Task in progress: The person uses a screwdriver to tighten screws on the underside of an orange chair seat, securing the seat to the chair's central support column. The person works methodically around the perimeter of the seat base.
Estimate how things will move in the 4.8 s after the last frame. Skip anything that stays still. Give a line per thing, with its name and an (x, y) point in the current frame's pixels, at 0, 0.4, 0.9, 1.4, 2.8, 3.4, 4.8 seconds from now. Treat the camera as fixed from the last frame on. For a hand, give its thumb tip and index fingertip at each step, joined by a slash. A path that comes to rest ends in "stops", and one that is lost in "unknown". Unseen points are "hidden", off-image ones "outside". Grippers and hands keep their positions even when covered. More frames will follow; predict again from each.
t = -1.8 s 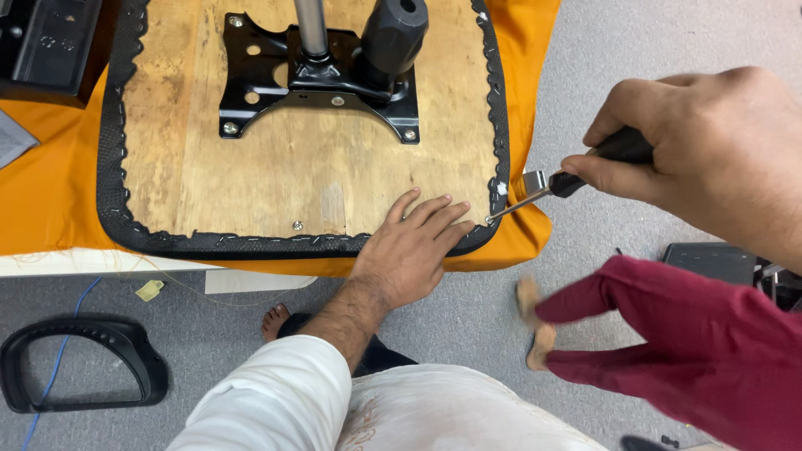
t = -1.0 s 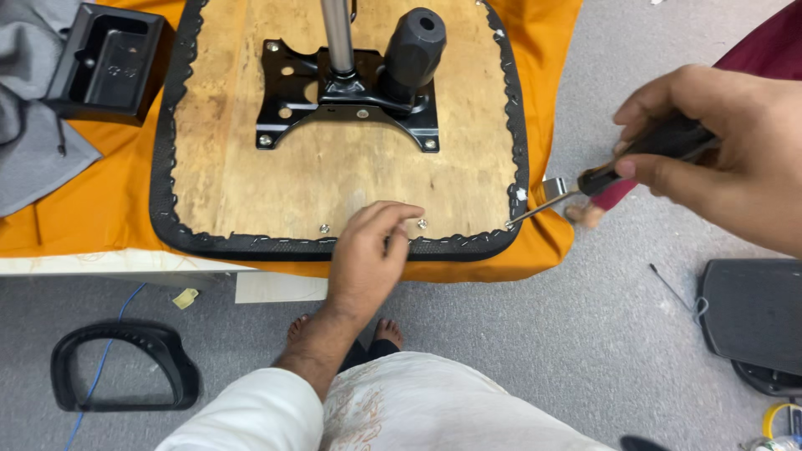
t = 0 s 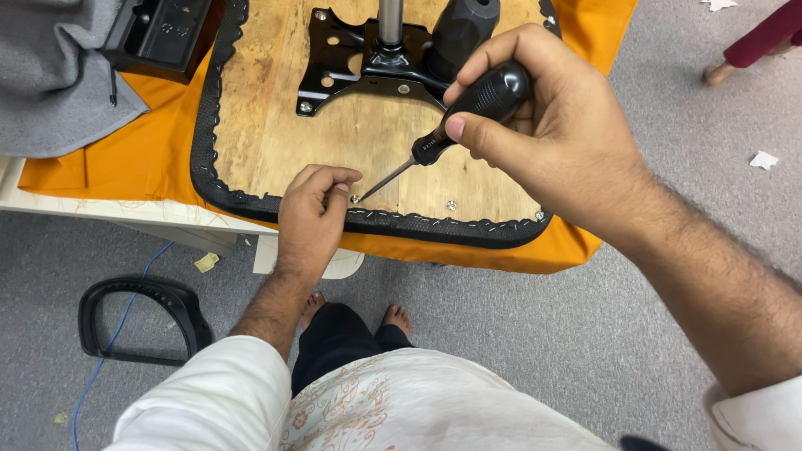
black-handled screwdriver: (445, 135) (434, 136) (407, 135) (342, 135) (356, 113) (358, 92) (347, 94)
left hand: (340, 186)/(356, 179) (344, 193)/(359, 186) (351, 205)/(360, 192) (364, 205)/(358, 193) (374, 199)/(373, 193) (376, 206)/(375, 200) (376, 207)/(368, 198)
right hand: (453, 126)/(468, 82) (445, 133)/(454, 91) (413, 138)/(410, 89) (319, 164)/(316, 118) (308, 125)/(320, 121) (290, 46)/(318, 93) (288, 86)/(332, 128)

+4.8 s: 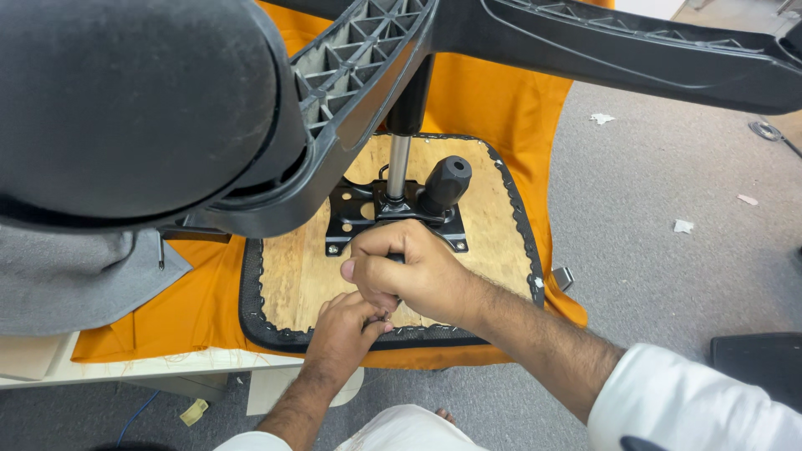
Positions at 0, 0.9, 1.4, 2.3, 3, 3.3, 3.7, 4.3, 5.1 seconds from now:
black-handled screwdriver: (393, 263) (393, 270) (389, 266) (387, 257) (396, 259) (380, 265) (363, 291) (366, 280) (357, 280)
left hand: (393, 327)/(384, 319) (390, 329)/(389, 321) (390, 327)/(387, 320) (391, 328)/(388, 326) (385, 326)/(382, 323) (385, 330)/(382, 328) (376, 330)/(373, 320) (381, 339)/(380, 334) (379, 336)/(375, 324)
right hand: (351, 263)/(385, 288) (354, 264)/(384, 289) (374, 275)/(377, 246) (362, 263)/(371, 223) (373, 267)/(377, 223) (366, 275)/(352, 239) (352, 316)/(331, 279) (361, 298)/(341, 253) (347, 294)/(323, 269)

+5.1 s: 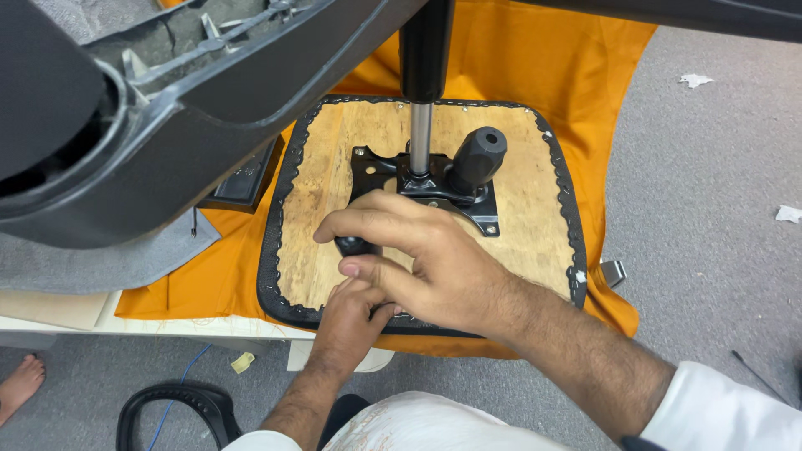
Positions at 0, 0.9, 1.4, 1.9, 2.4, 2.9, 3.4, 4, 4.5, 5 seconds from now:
black-handled screwdriver: (358, 251) (359, 265) (367, 249) (388, 251) (388, 249) (388, 251) (387, 256) (385, 252) (391, 249) (391, 259)
right hand: (347, 265)/(323, 237) (362, 277)/(327, 247) (356, 255)/(333, 224) (372, 245)/(348, 200) (371, 242)/(349, 198) (363, 241)/(344, 211) (364, 243)/(345, 216) (362, 237)/(347, 218) (364, 243)/(352, 214) (367, 251)/(349, 223)

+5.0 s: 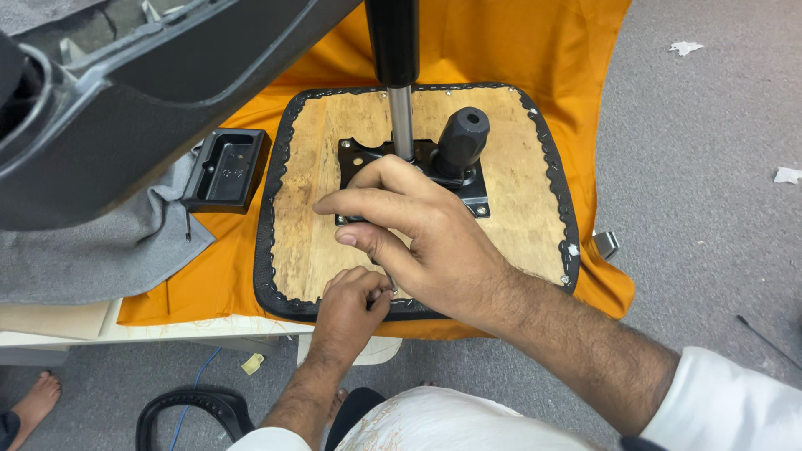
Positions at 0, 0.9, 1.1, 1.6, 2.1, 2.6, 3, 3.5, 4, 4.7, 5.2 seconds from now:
right hand: (347, 237)/(326, 211) (352, 257)/(332, 226) (361, 232)/(333, 205) (364, 239)/(329, 207) (352, 234)/(329, 196) (354, 230)/(324, 183) (355, 233)/(328, 196) (367, 221)/(340, 185) (359, 232)/(335, 194) (350, 240)/(330, 217) (353, 228)/(330, 207)

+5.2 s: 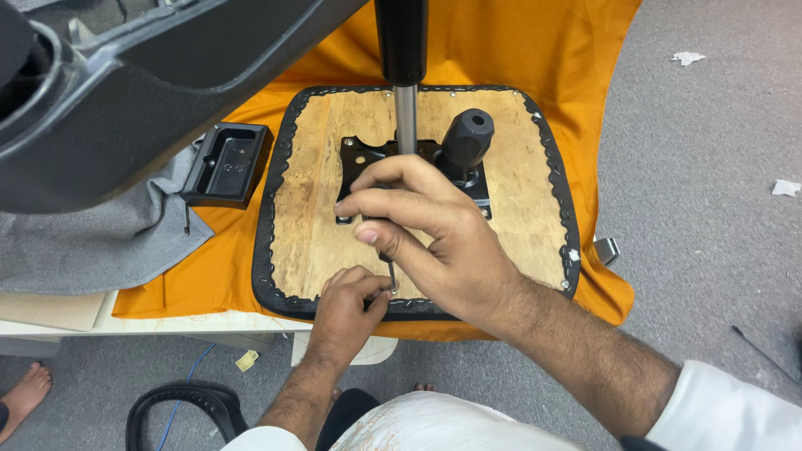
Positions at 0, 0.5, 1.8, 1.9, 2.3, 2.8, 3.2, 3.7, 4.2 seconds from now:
right hand: (360, 227)/(338, 205) (361, 230)/(333, 196) (363, 238)/(338, 190) (356, 245)/(337, 203) (355, 243)/(335, 202) (368, 232)/(342, 182) (373, 219)/(351, 182) (373, 221)/(346, 180) (352, 249)/(335, 210)

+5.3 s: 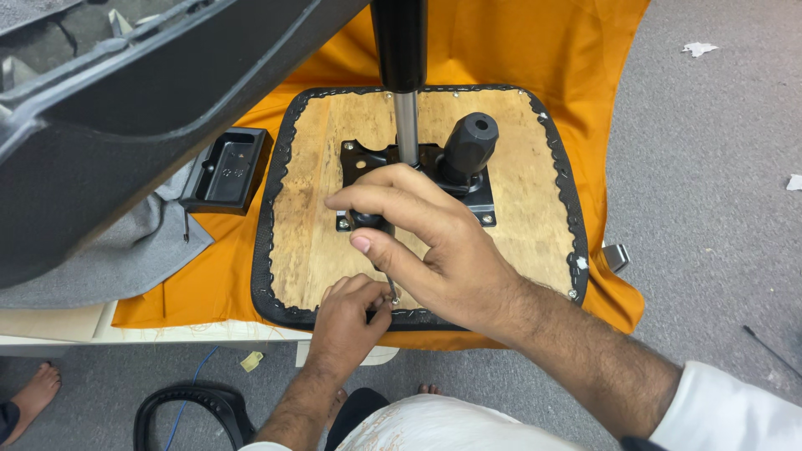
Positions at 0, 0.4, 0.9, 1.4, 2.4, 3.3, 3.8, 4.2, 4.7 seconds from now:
black-handled screwdriver: (373, 236) (366, 237) (369, 248) (373, 250) (364, 245) (367, 242) (372, 247) (359, 245) (379, 240)
right hand: (354, 239)/(327, 202) (357, 241)/(329, 206) (345, 273)/(332, 234) (358, 249)/(335, 215) (347, 261)/(326, 231) (363, 242)/(325, 212) (354, 251)/(330, 220) (353, 250)/(320, 210) (356, 256)/(336, 218)

